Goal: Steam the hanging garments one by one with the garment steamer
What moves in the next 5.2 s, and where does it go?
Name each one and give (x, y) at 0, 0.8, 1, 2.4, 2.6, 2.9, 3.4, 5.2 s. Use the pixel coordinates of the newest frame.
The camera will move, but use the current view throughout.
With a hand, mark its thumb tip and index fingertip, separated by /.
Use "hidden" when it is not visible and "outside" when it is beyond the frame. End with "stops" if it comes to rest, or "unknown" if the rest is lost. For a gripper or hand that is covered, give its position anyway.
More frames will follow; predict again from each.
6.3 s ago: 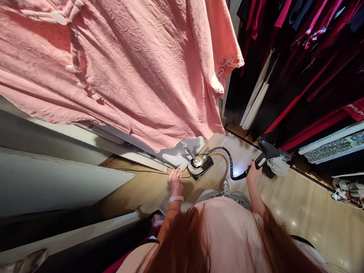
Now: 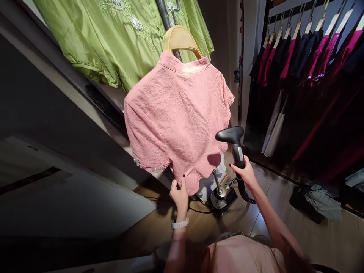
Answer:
pink blouse on wooden hanger: (181, 121) (165, 135) (163, 134) (161, 140) (158, 136) (154, 131) (158, 134) (162, 136)
black garment steamer head: (234, 143) (210, 113) hidden (188, 141) (188, 150) (188, 152) (184, 103) (202, 106)
left hand: (184, 177)/(182, 183) (177, 209)/(177, 216) (177, 212)/(177, 221) (173, 219)/(175, 227) (171, 220)/(173, 227) (170, 220)/(171, 230) (171, 223)/(172, 233) (168, 210)/(167, 221)
right hand: (231, 164)/(237, 160) (213, 144)/(216, 139) unknown

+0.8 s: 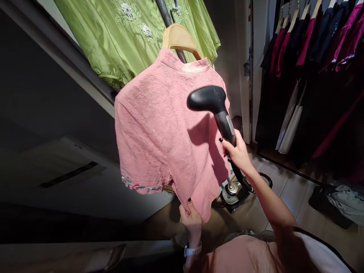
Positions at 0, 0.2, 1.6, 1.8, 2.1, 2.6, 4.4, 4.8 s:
pink blouse on wooden hanger: (176, 133) (175, 133) (173, 138) (171, 134) (167, 130) (170, 132) (174, 134) (170, 133)
black garment steamer head: (216, 110) hidden (198, 139) (197, 147) (198, 149) (191, 102) (209, 104) (213, 99)
left hand: (189, 201)/(190, 208) (189, 203)/(190, 211) (186, 210)/(188, 217) (184, 210)/(186, 217) (184, 210)/(184, 219) (185, 213)/(186, 222) (181, 202)/(181, 211) (179, 201)/(180, 210)

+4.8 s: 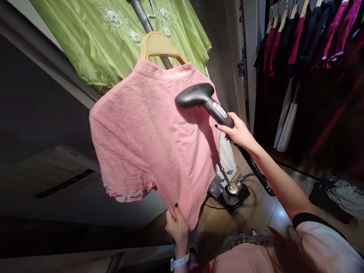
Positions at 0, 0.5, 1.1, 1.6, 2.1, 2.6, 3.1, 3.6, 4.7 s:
pink blouse on wooden hanger: (164, 136) (164, 137) (164, 133) (162, 128) (157, 132) (157, 131) (168, 118) (172, 117) (152, 121)
black garment steamer head: (204, 102) (202, 150) (222, 114) (211, 94) (209, 101) (220, 138) (240, 146) (223, 166) (186, 134)
left hand: (176, 205)/(176, 215) (176, 204)/(177, 213) (179, 201)/(179, 210) (176, 202)/(175, 213) (173, 204)/(172, 215) (175, 206)/(174, 218) (201, 202)/(201, 209) (210, 206)/(210, 210) (191, 243)/(190, 240)
right hand: (216, 126)/(221, 119) (217, 168)/(218, 160) (225, 140)/(230, 133) (224, 117)/(227, 109) (229, 118)/(226, 105) (238, 145)/(233, 137) (248, 163)/(250, 157) (231, 183)/(232, 177) (203, 159)/(204, 150)

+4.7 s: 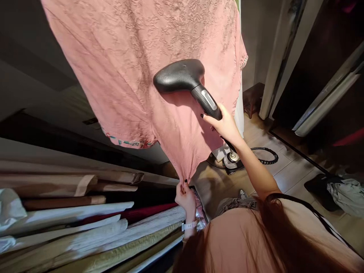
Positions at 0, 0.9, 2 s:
pink blouse on wooden hanger: (159, 64) (153, 64) (178, 65)
black garment steamer head: (191, 83) (198, 142) (277, 134)
left hand: (186, 182)/(186, 180) (185, 179)/(184, 178) (198, 153)/(198, 151)
right hand: (204, 118)/(209, 110) (206, 158)/(209, 154) (269, 150)/(274, 152)

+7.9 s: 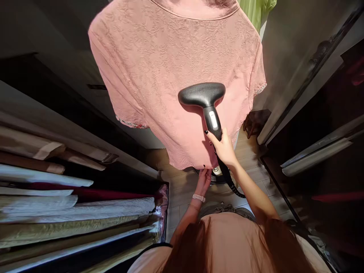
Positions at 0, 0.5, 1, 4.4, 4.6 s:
pink blouse on wooden hanger: (179, 80) (175, 79) (173, 78) (172, 73) (173, 72)
black garment steamer head: (206, 103) (207, 141) (207, 117) (222, 140) (219, 112)
left hand: (207, 167)/(205, 165) (203, 168)/(201, 163) (201, 165)/(202, 160) (211, 155)/(211, 154) (199, 159)/(200, 157)
right hand: (207, 132)/(213, 132) (211, 161)/(214, 160) (210, 147)/(216, 144) (226, 159)/(228, 159) (222, 140)/(226, 139)

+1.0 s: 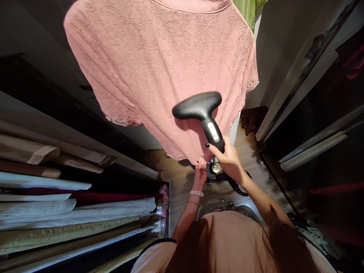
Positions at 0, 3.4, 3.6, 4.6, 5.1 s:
pink blouse on wooden hanger: (168, 76) (166, 71) (168, 70) (180, 72) (169, 74)
black garment steamer head: (204, 114) (219, 138) (216, 110) (207, 124) (211, 144)
left hand: (200, 163)/(201, 159) (209, 153)/(209, 152) (198, 158)/(198, 155) (209, 166)/(209, 163) (197, 160)/(198, 159)
right hand: (208, 145)/(214, 142) (224, 157)/(226, 156) (219, 137)/(223, 136) (210, 146)/(215, 145) (216, 163)/(220, 161)

